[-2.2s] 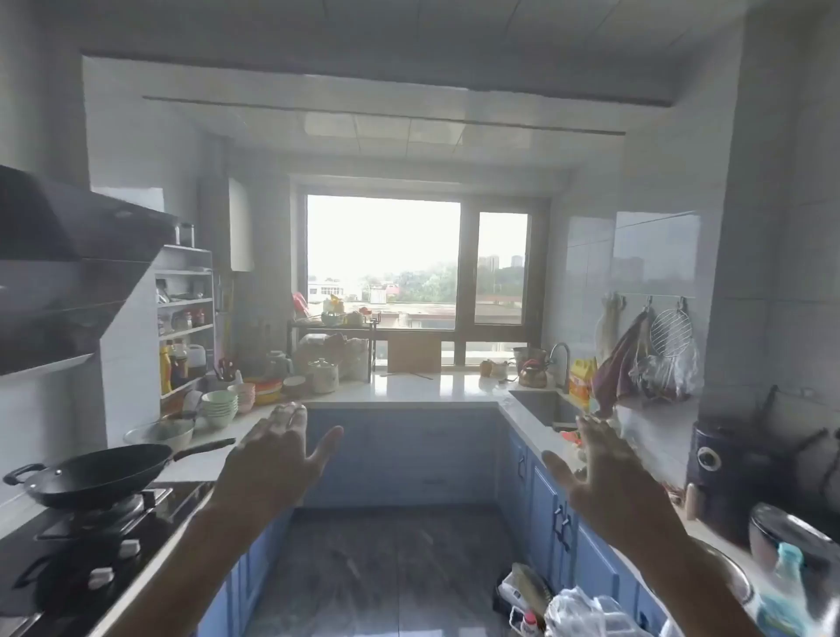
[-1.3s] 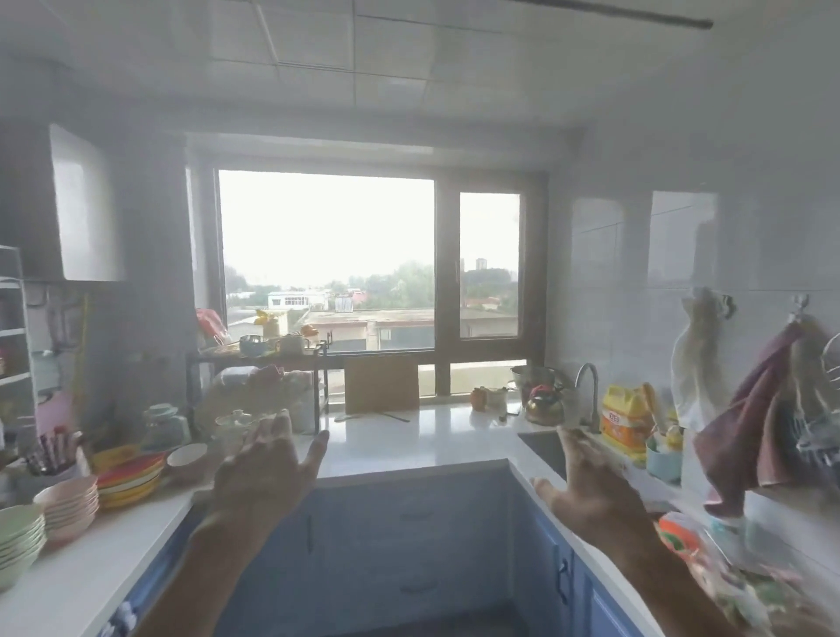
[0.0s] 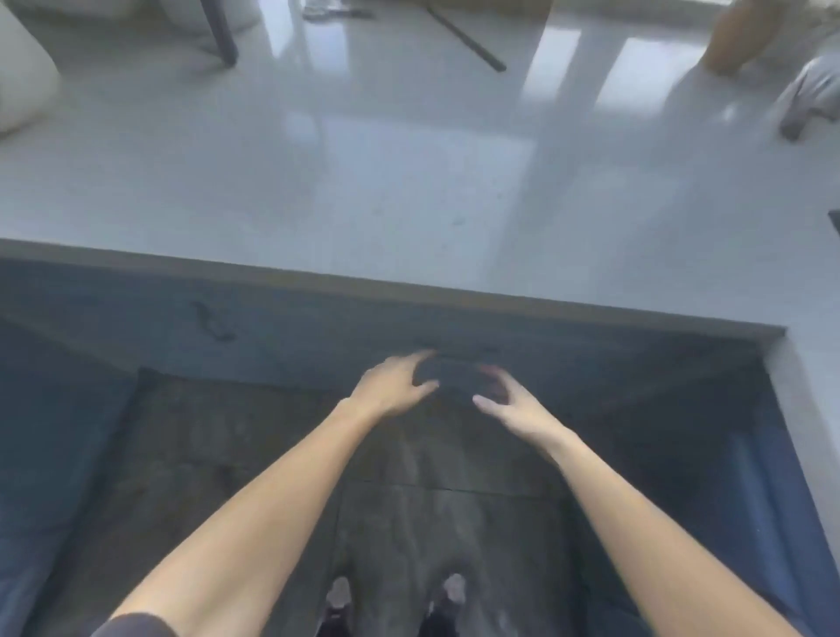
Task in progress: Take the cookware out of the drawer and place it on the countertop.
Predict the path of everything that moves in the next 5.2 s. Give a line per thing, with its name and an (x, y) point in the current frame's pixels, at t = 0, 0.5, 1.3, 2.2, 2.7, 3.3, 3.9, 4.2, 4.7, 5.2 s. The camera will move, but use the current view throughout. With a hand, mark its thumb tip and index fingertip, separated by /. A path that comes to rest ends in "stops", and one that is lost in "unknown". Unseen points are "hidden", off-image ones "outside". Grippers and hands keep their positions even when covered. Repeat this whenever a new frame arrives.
blue drawer with wire rack: (455, 357) (453, 351) (450, 398) (454, 523) (442, 551) (468, 522) stops
steel two-handled pot: hidden hidden (478, 329) (478, 329) (478, 329) (478, 329) (478, 329) (427, 438) (451, 469) (495, 468)
left hand: (439, 380)/(437, 348) (443, 365)/(444, 360) (447, 437)/(441, 439) (434, 587)/(433, 575) (432, 618)/(433, 609) outside (414, 406)/(414, 386) (404, 390)/(407, 377) (393, 387)/(411, 372) (353, 335)/(360, 309)
right hand: (473, 399)/(477, 371) (468, 364)/(465, 359) (459, 444)/(461, 443) (455, 591)/(455, 586) (452, 619)/(454, 621) outside (590, 449)/(589, 431) (564, 442)/(564, 429) (589, 454)/(588, 437) (771, 403)/(756, 382)

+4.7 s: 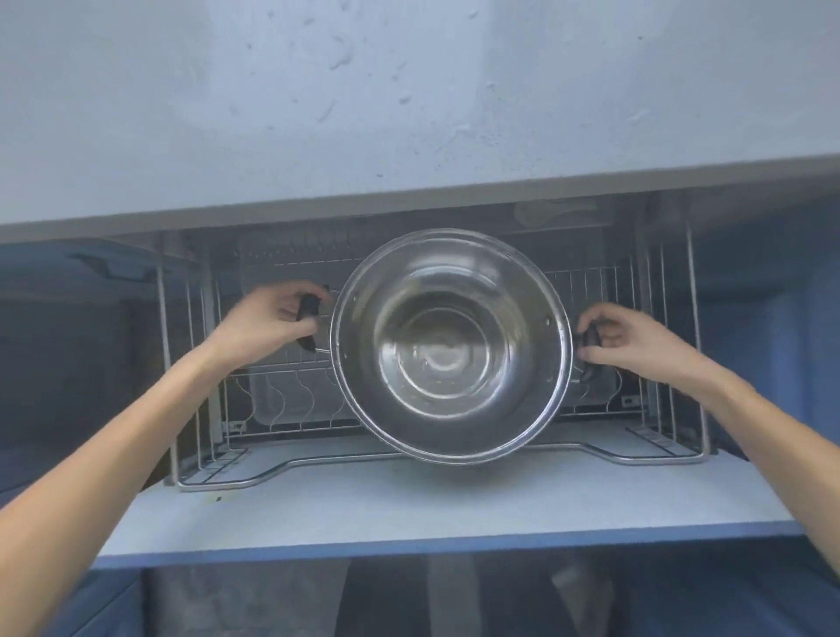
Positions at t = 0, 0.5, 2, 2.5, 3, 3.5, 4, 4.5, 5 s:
steel two-handled pot: (450, 345) (480, 362) (152, 23) stops
black frying pan: (580, 351) (580, 351) (580, 351) (440, 332) (582, 334) outside stops
left hand: (321, 326)/(338, 304) (39, 430)/(42, 376) (369, 337)/(384, 316) (363, 328)/(381, 306) (378, 260)/(446, 159) outside (543, 160)/(568, 78) (417, 536)/(430, 486) outside
right hand: (577, 359)/(577, 340) outside (541, 370)/(541, 340) (549, 386)/(540, 350) outside outside outside outside outside

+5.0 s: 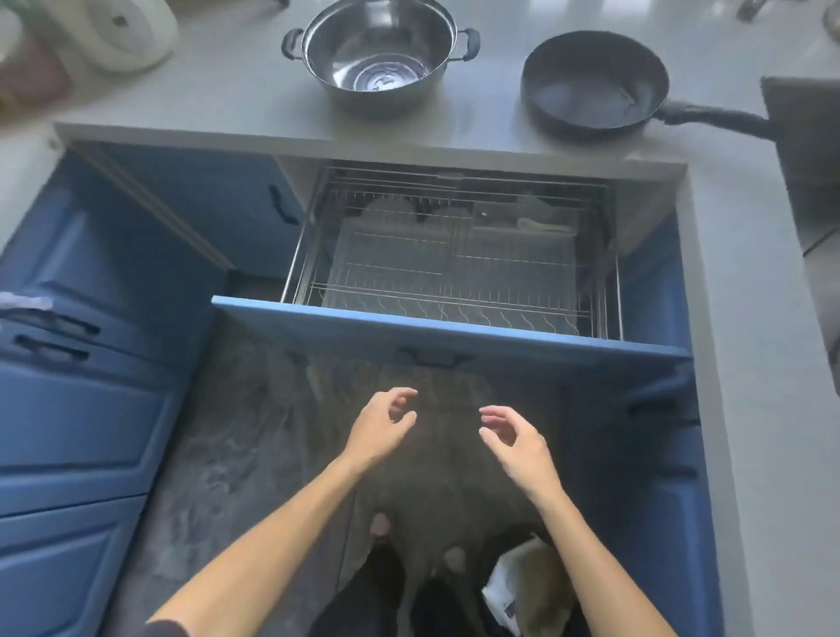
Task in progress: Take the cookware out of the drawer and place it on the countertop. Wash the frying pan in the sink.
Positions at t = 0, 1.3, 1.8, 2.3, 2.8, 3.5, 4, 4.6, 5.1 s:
blue drawer with wire rack: (449, 296) (449, 230) (452, 224) hidden hidden hidden hidden hidden hidden
black frying pan: (595, 84) (595, 84) (595, 84) (595, 84) (583, 99) (774, 116) (810, 234) (758, 256) (764, 251)
left hand: (414, 417)/(419, 397) (441, 245)/(440, 245) (446, 219)/(444, 221) (483, 133)/(491, 134) (527, 79)/(532, 73) (770, 23)/(807, 7) (798, 159)/(823, 165) (779, 187)/(794, 187) outside
right hand: (482, 434)/(478, 418) (454, 248)/(455, 250) (455, 222)/(457, 225) (520, 166)/(516, 168) (692, 104)/(694, 89) outside outside (788, 300)/(808, 294) (796, 294)/(812, 290)

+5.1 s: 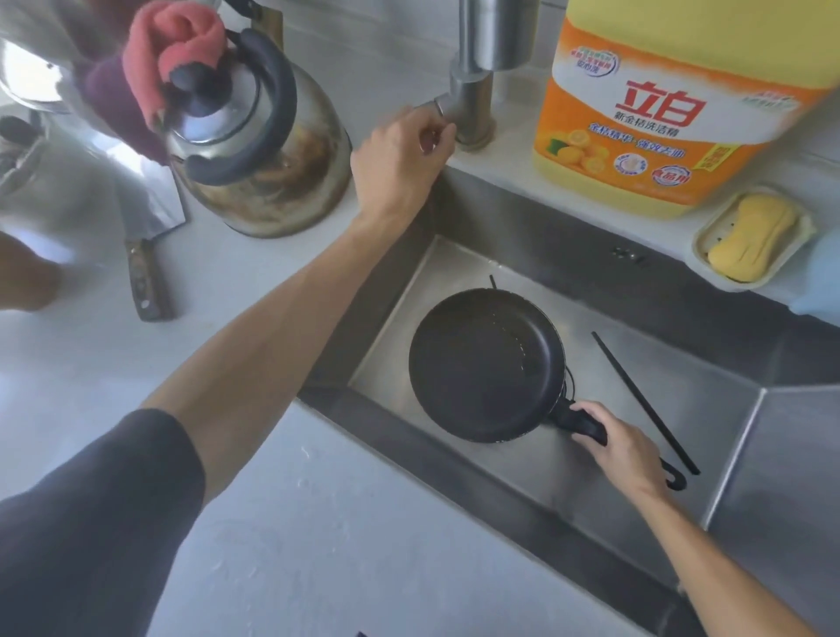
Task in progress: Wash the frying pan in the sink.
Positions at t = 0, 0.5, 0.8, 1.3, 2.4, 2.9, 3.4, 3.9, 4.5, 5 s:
black frying pan: (487, 365) (486, 366) (486, 365) (484, 364) (496, 322) (461, 356) (509, 312) (472, 367) (503, 315) (489, 344)
left hand: (447, 124)/(437, 137) (412, 226)/(398, 199) (449, 133)/(433, 151) (423, 327)/(425, 292) (393, 336)/(419, 317) (379, 311)/(396, 316) (399, 310)/(422, 292) (381, 336)/(402, 328) (409, 287)/(430, 276) (397, 370)/(414, 364)
right hand: (575, 437)/(575, 411) (574, 438)/(574, 412) (573, 439)/(573, 412) (563, 429)/(571, 393) (628, 382)/(633, 344) (576, 415)/(566, 376) (627, 393)/(638, 357) (603, 410)/(592, 373) (575, 418)/(589, 394) (623, 366)/(619, 325)

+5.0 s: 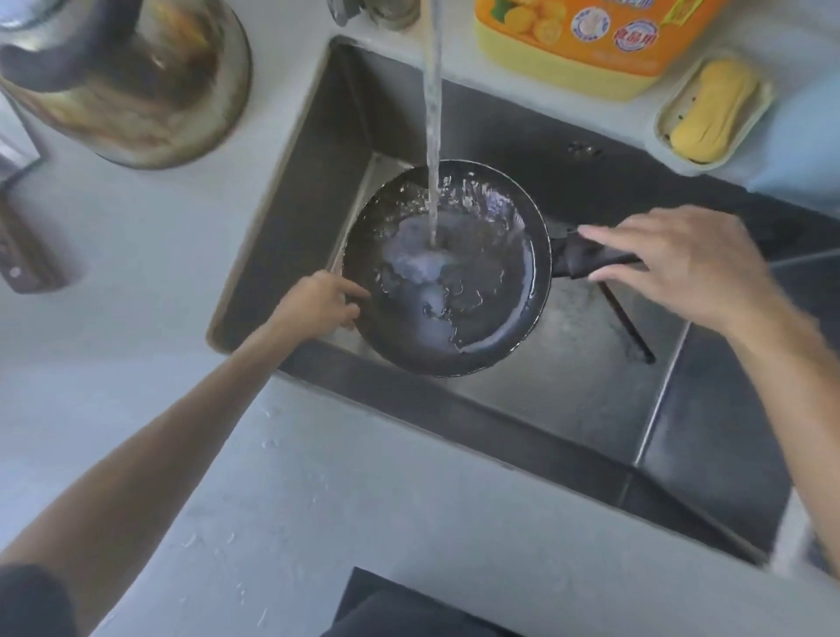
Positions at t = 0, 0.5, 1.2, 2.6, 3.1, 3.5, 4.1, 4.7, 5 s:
black frying pan: (446, 268) (467, 233) (464, 237) (429, 252) (474, 255) (418, 248) (466, 242) (454, 284) (465, 264)
left hand: (351, 308)/(370, 299) (352, 208)/(367, 212) (365, 278)/(370, 247) (383, 148)/(391, 155) (367, 278)/(370, 234) (348, 141)/(356, 154) (357, 279)/(355, 225) (349, 258)/(368, 254) (390, 329)/(369, 235)
right hand: (588, 269)/(582, 226) (530, 340)/(536, 299) (627, 272)/(644, 252) (504, 360)/(515, 334) (606, 288)/(597, 235) (512, 341)/(509, 321) (592, 289)/(594, 241) (563, 299)/(554, 276) (592, 283)/(591, 240)

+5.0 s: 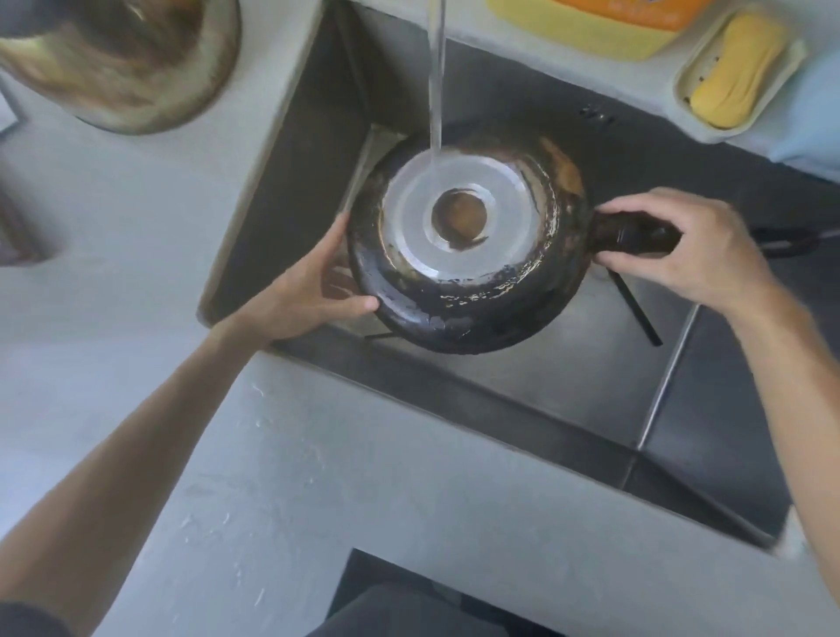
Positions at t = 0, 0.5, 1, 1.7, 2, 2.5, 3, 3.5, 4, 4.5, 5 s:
black frying pan: (469, 236) (436, 268) (454, 224) (443, 245) (432, 271) (437, 280) (436, 278) (451, 267) (552, 187) (791, 282) hidden
left hand: (389, 304)/(367, 205) (359, 257)/(358, 224) (378, 319)/(331, 184) (355, 247)/(368, 203) (350, 273)/(362, 243) (335, 47)/outside (385, 85)/outside (361, 273)/(375, 244) (351, 205)/(383, 187) (485, 164)/(639, 66) unknown
right hand: (602, 257)/(602, 212) (542, 293)/(532, 268) (580, 261)/(586, 218) (543, 265)/(547, 295) (530, 307)/(527, 271) (531, 310)/(525, 276) (511, 304)/(520, 275) (548, 296)/(552, 260) (702, 235)/(737, 224) outside unknown

